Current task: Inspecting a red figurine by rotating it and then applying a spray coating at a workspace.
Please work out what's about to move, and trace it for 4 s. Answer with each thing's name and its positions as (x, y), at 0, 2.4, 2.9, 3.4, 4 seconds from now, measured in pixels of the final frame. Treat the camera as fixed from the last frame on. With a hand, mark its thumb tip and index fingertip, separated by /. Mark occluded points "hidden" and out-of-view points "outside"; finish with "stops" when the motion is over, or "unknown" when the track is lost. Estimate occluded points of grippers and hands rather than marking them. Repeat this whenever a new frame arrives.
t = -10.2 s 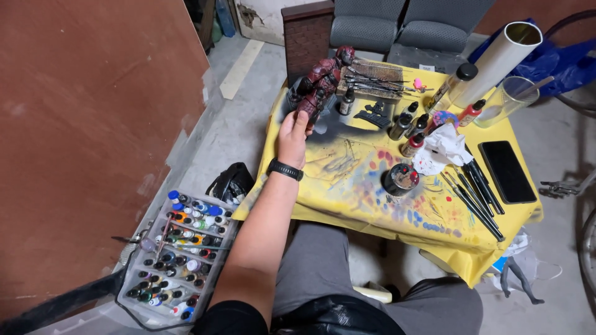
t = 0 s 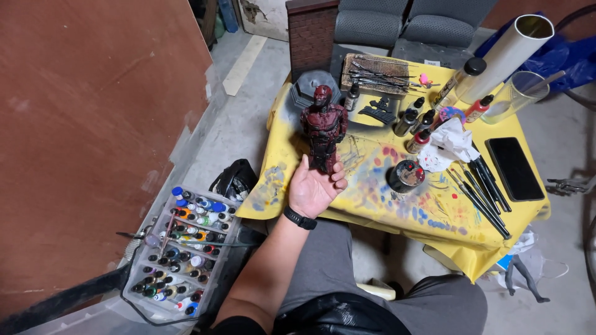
red and black figurine: (323, 128) (329, 142) (334, 141) (339, 137) (338, 126)
white-labelled spray can: hidden outside outside outside (530, 305)
left hand: (304, 152)/(338, 154) (334, 166)/(350, 173) (333, 162)/(353, 169) (328, 161)/(355, 166) (319, 147)/(347, 150)

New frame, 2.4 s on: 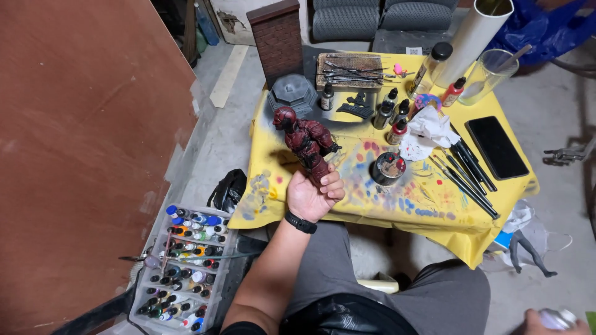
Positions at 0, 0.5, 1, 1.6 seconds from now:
red and black figurine: (305, 142) (311, 142) (315, 137) (312, 127)
white-labelled spray can: (558, 322) (565, 315) (572, 308) (530, 279)
left hand: (314, 165)/(329, 170) (313, 162)/(332, 167) (308, 161)/(335, 163) (297, 149)/(324, 149)
right hand: (529, 319)/(560, 315) (528, 327)/(556, 310) (558, 292)/(589, 307) (532, 262)/(576, 273)

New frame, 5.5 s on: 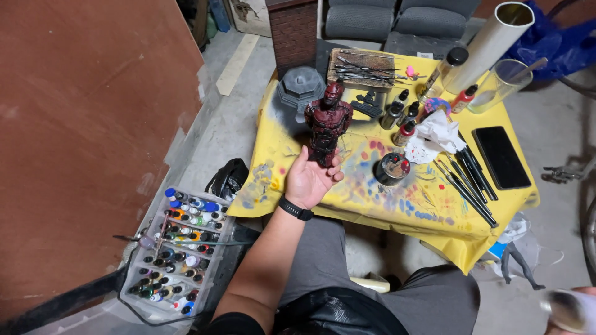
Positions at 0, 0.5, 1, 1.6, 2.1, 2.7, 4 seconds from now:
red and black figurine: (327, 124) (327, 125) (328, 125) (327, 126) (240, 130) (222, 132) (324, 126)
white-labelled spray can: (570, 311) (575, 310) (573, 310) (586, 287) (492, 199) (460, 211) (528, 277)
left hand: (305, 146)/(336, 148) (304, 147)/(334, 149) (307, 146)/(335, 150) (305, 146)/(335, 149) (234, 161)/(259, 152) (215, 161)/(247, 151) (303, 148)/(332, 149)
right hand: outside outside (586, 302)/outside (573, 267)/(583, 305) (476, 196)/(490, 190) (492, 194)/(475, 178) (544, 271)/(563, 262)

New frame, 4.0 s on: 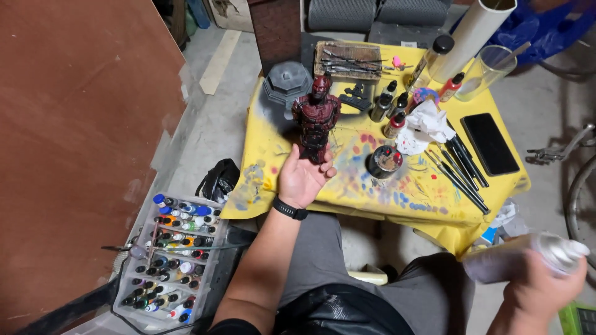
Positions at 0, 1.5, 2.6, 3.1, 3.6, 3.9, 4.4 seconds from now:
white-labelled spray can: (523, 259) (521, 251) (524, 269) (525, 272) (522, 271) (510, 260) (504, 249)
left hand: (296, 141)/(326, 141) (302, 145)/(324, 136) (299, 144)/(324, 139) (301, 143)/(325, 137) (306, 148)/(322, 141) (308, 147)/(321, 137) (315, 147)/(320, 135)
right hand: (539, 252)/(557, 242) (540, 239)/(537, 242) (566, 263)/(529, 237) (567, 263)/(529, 239) (564, 260)/(532, 240) (550, 262)/(532, 238) (535, 249)/(520, 233)

